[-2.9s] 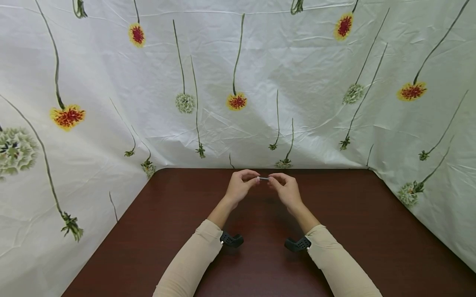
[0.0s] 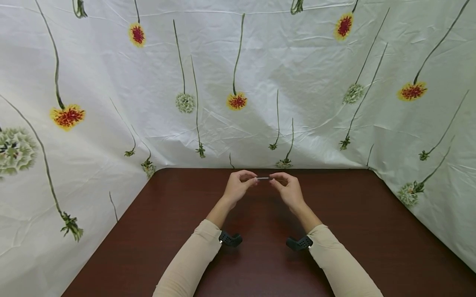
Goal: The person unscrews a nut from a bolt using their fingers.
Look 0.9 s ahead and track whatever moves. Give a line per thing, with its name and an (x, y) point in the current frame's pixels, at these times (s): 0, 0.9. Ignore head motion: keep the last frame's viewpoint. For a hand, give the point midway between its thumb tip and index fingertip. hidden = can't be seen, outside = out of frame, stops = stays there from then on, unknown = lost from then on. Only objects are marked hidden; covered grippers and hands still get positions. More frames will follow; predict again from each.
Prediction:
metal bolt: (262, 178) (257, 198)
small metal nut: (271, 178) (279, 195)
left hand: (248, 178) (244, 197)
right hand: (260, 179) (268, 194)

